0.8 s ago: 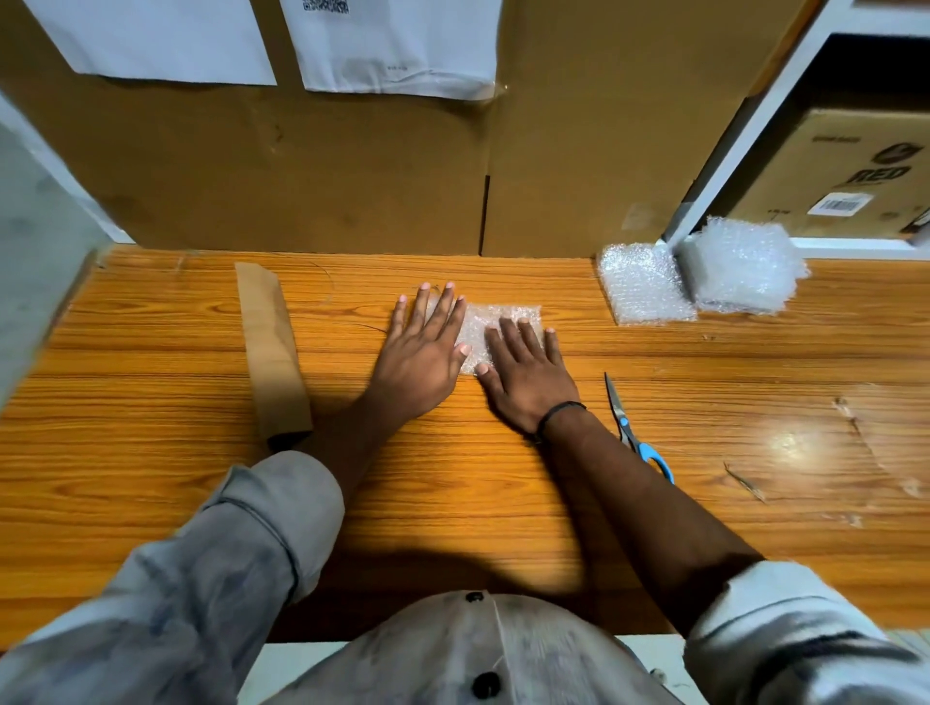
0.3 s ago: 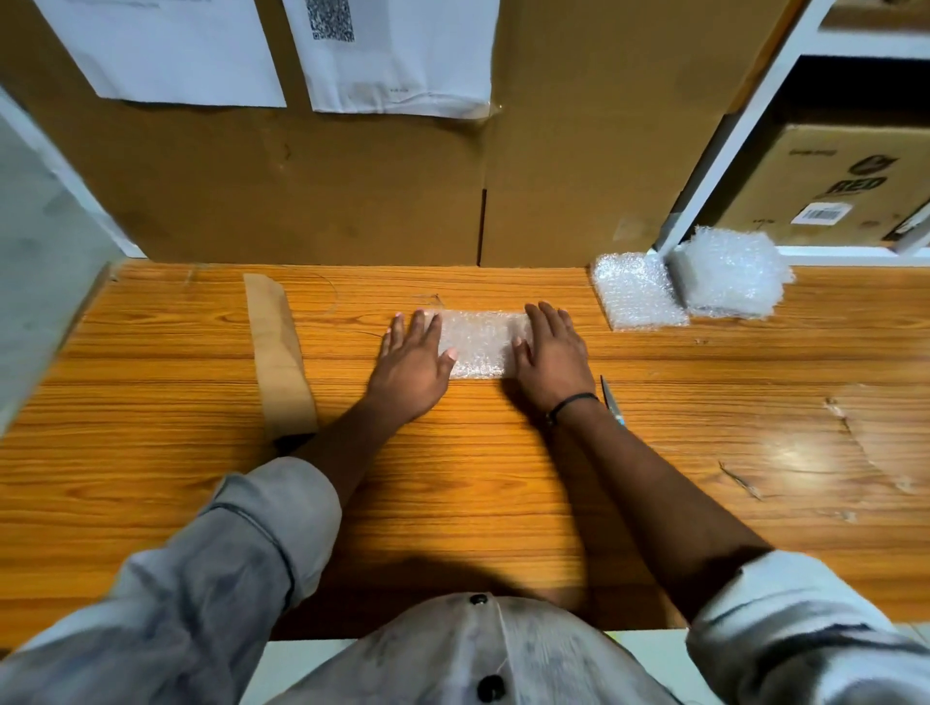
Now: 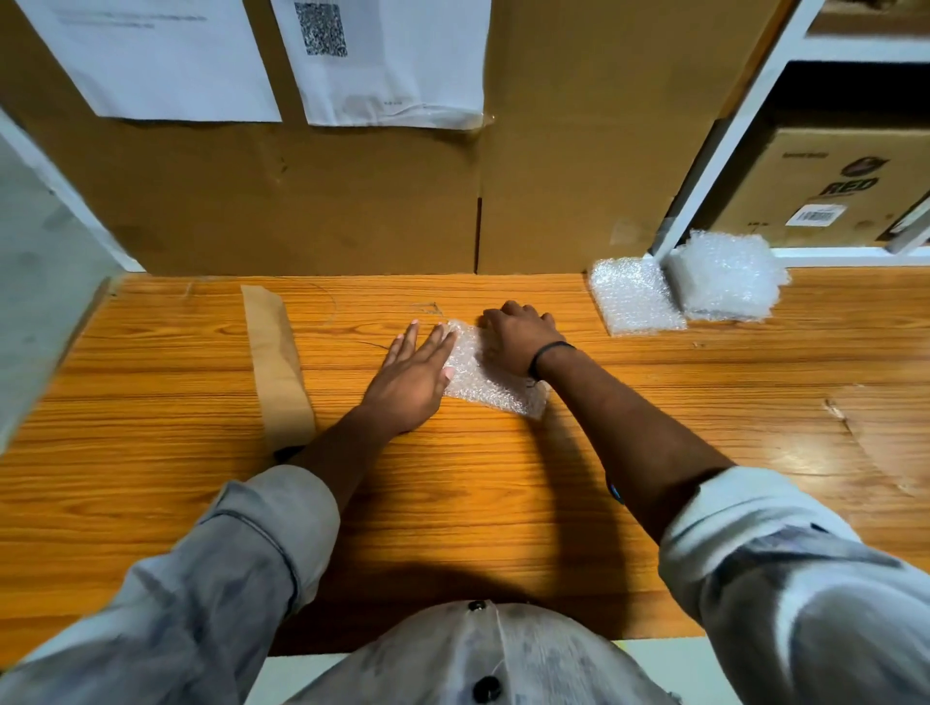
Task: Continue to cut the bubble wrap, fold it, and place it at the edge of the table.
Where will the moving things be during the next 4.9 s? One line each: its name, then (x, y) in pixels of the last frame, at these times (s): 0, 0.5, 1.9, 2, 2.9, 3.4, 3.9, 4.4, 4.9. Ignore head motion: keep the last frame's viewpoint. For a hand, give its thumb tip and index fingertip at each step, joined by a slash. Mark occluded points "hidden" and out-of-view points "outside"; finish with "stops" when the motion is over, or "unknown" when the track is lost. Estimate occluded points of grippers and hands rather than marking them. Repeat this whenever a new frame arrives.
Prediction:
folded bubble wrap piece: (490, 372) (490, 360) (627, 300) (625, 300) (630, 305) (636, 303) (636, 307) (648, 303) (653, 301)
left hand: (447, 368)/(452, 326) (452, 346)/(430, 296) (600, 323)/(574, 287) (592, 314)/(575, 282) (620, 302)/(575, 266) (612, 306)/(599, 260) (620, 313)/(614, 278) (611, 320)/(602, 285) (610, 335)/(598, 298)
right hand: (485, 349)/(488, 319) (491, 336)/(511, 325) (653, 276)/(673, 254) (649, 279)/(666, 253) (630, 301)/(630, 271) (635, 305)/(636, 277) (629, 308)/(638, 278) (625, 330)/(634, 299) (631, 332)/(641, 301)

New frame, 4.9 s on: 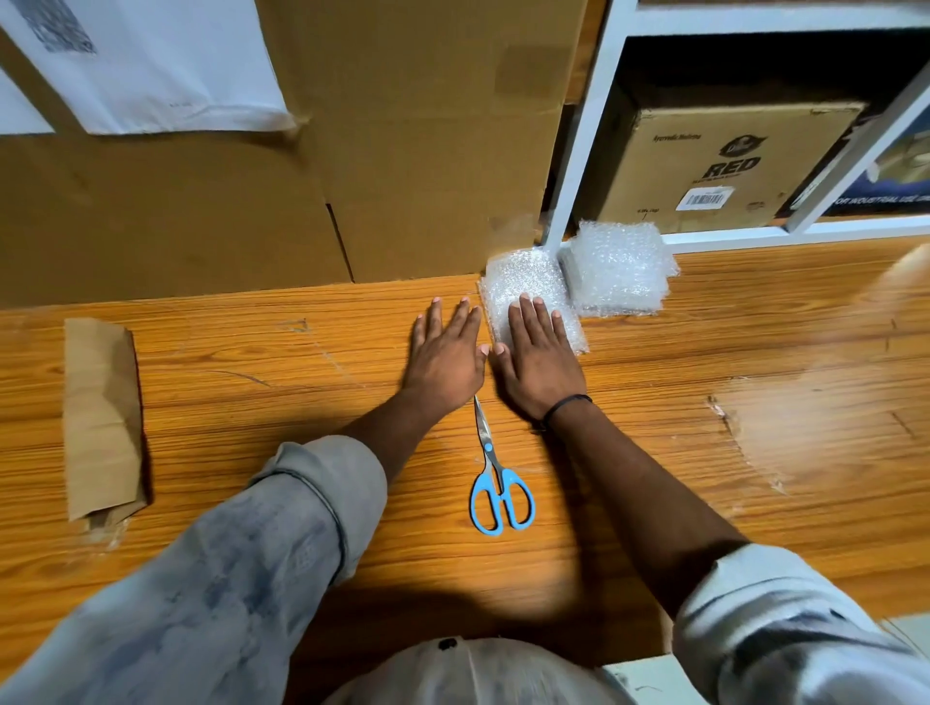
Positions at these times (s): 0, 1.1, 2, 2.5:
left hand: (484, 344)/(473, 303) (458, 370)/(439, 329) (316, 454)/(286, 398) (91, 519)/(83, 479)
right hand: (499, 341)/(518, 304) (481, 387)/(489, 340) (378, 452)/(395, 392) (155, 597)/(179, 518)

